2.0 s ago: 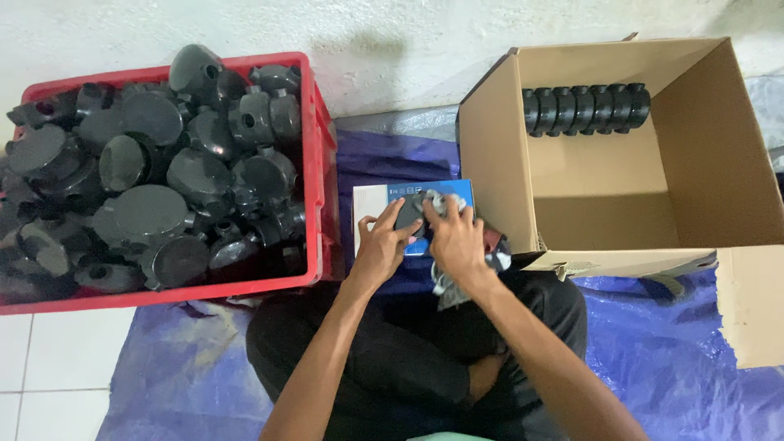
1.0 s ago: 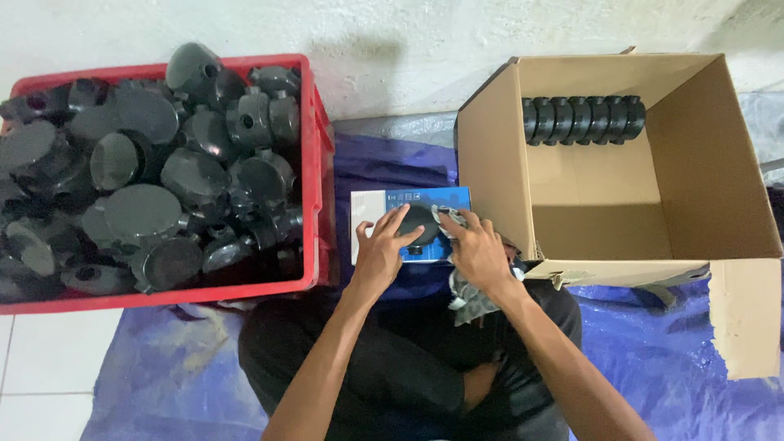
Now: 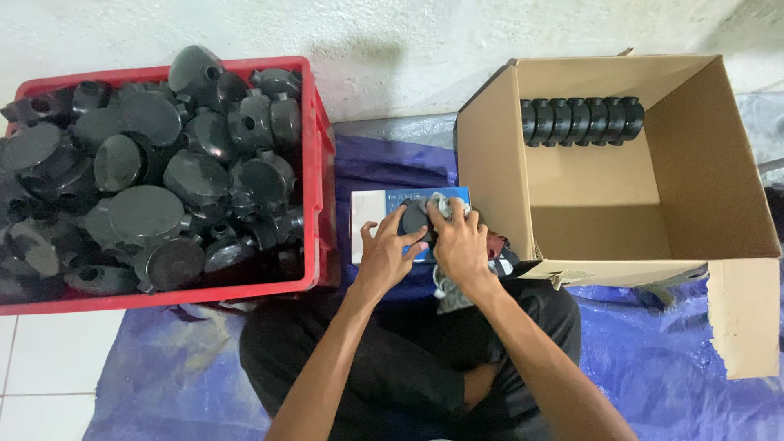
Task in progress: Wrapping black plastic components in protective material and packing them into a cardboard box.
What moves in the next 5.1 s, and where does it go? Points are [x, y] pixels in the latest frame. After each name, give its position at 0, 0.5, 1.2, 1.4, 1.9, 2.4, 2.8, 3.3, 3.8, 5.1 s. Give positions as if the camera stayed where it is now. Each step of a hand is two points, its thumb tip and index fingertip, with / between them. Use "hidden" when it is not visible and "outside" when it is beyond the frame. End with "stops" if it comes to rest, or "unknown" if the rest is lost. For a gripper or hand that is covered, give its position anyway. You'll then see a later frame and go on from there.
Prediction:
black oval plastic component: [418, 219] [420, 219] [431, 220] [434, 221] [438, 222] [435, 230] [433, 231] [430, 232] [431, 229] [430, 236]
grey patterned cloth rag: [458, 252] [465, 255] [479, 302] [477, 299] [466, 290] [461, 292] [461, 283] [457, 285] [457, 290] [465, 302]
left hand: [422, 247]/[426, 233] [422, 246]/[427, 233] [436, 245]/[428, 226] [431, 248]/[441, 199] [438, 247]/[448, 199] [432, 254]/[443, 215] [434, 253]/[445, 220] [430, 256]/[438, 223] [438, 259]/[446, 225] [424, 259]/[430, 217]
right hand: [444, 235]/[428, 209] [451, 240]/[424, 218] [465, 270]/[455, 238] [465, 267]/[461, 233] [460, 263]/[457, 226] [456, 270]/[450, 231] [456, 263]/[452, 223] [450, 265]/[444, 225] [452, 257]/[452, 221] [457, 282]/[442, 245]

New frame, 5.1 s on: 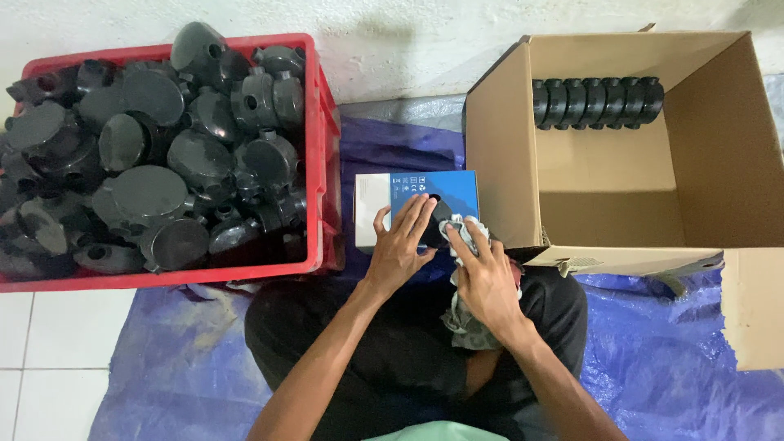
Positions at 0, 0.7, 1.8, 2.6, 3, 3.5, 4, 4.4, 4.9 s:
black oval plastic component: [435, 222] [436, 218] [446, 224] [436, 231] [435, 237] [431, 242] [426, 240] [427, 223] [429, 231]
grey patterned cloth rag: [469, 288] [462, 278] [478, 278] [470, 283] [474, 292] [468, 292] [460, 292] [450, 289] [457, 284]
left hand: [429, 244]/[435, 201] [421, 236]/[440, 201] [429, 249]/[451, 222] [450, 258]/[427, 199] [451, 263]/[431, 209] [446, 271]/[424, 217] [440, 272]/[422, 214] [435, 261]/[425, 202] [431, 266]/[427, 215]
right hand: [462, 268]/[447, 230] [458, 241]/[453, 203] [467, 241]/[448, 208] [460, 251]/[438, 222] [462, 267]/[438, 236] [457, 267]/[437, 239] [452, 255]/[436, 220] [447, 259]/[439, 221] [449, 251]/[436, 217]

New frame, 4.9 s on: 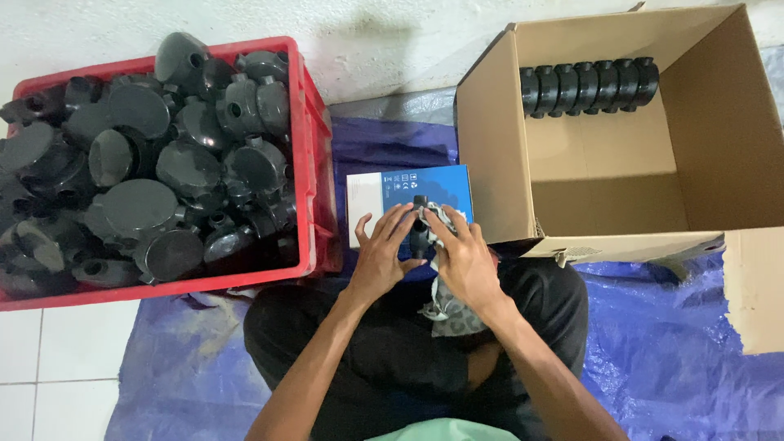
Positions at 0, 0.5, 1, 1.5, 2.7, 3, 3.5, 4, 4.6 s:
black oval plastic component: [420, 229] [420, 234] [411, 224] [398, 226] [402, 225] [400, 222] [407, 222] [406, 218] [409, 212]
grey patterned cloth rag: [451, 282] [450, 277] [446, 295] [435, 281] [443, 274] [444, 257] [445, 247] [439, 256] [436, 255]
left hand: [425, 264]/[417, 214] [428, 265]/[417, 221] [426, 258]/[404, 207] [406, 256]/[386, 213] [414, 256]/[387, 214] [417, 253]/[386, 210] [421, 255]/[392, 211] [415, 252]/[388, 208] [406, 246]/[385, 209]
right hand: [441, 248]/[426, 215] [441, 247]/[423, 213] [436, 260]/[427, 222] [424, 257]/[418, 222] [433, 258]/[414, 225] [436, 241]/[418, 211] [437, 229]/[421, 199] [434, 240]/[419, 208] [423, 253]/[401, 228]

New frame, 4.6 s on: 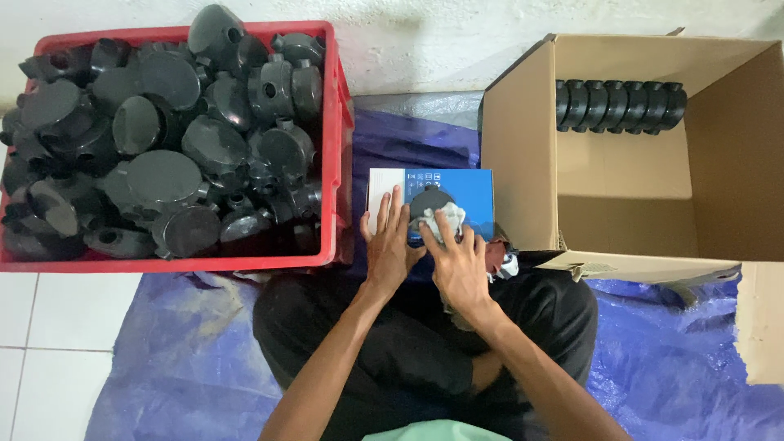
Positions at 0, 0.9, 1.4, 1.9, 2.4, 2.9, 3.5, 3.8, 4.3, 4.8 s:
grey patterned cloth rag: [457, 257] [464, 270] [468, 284] [469, 273] [471, 269] [469, 268] [456, 259] [469, 277] [470, 272] [456, 290]
left hand: [424, 246]/[408, 207] [437, 251]/[407, 210] [438, 258]/[412, 190] [433, 250]/[421, 198] [431, 252]/[429, 198] [425, 249]/[432, 201] stops
right hand: [442, 255]/[423, 227] [461, 255]/[448, 220] [457, 267]/[447, 229] [461, 254]/[452, 226] [461, 243]/[453, 221] [457, 230]/[449, 205] [449, 212]/[450, 199] [462, 236]/[463, 219] [465, 227]/[467, 211] [443, 257]/[457, 236]

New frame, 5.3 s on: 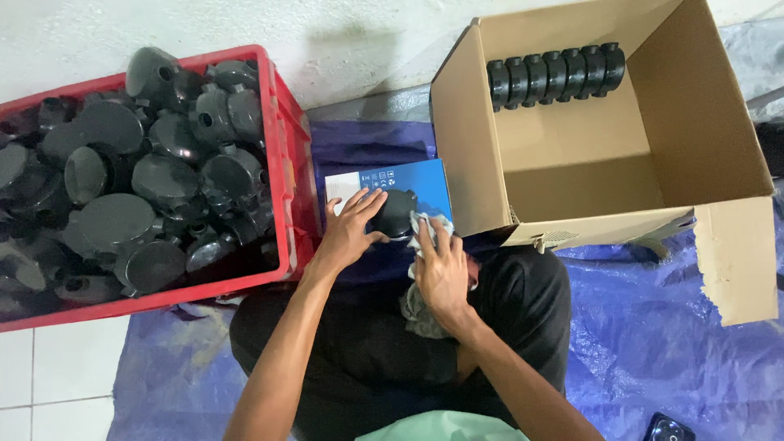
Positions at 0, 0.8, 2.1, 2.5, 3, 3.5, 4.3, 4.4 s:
grey patterned cloth rag: [430, 277] [403, 289] [425, 263] [409, 289] [419, 258] [398, 256] [407, 272] [413, 276]
right hand: [420, 260]/[420, 223] [400, 254]/[410, 233] [419, 227]/[418, 207] [404, 269]/[408, 231] [414, 236]/[398, 214] [395, 253]/[378, 235] [411, 261]/[392, 245] [422, 256]/[408, 239]

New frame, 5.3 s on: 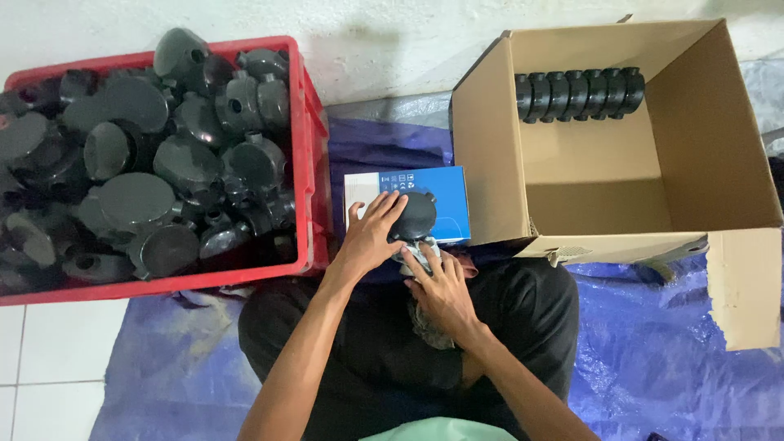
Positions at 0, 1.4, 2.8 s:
black oval plastic component: [413, 214] [570, 217] [692, 104]
grey patterned cloth rag: [431, 292] [499, 314] hidden
left hand: [401, 246]/[406, 198] [570, 255]/[631, 210] [692, 108]/[685, 76]
right hand: [410, 282]/[402, 251] [556, 243]/[571, 204] [681, 122]/[699, 109]

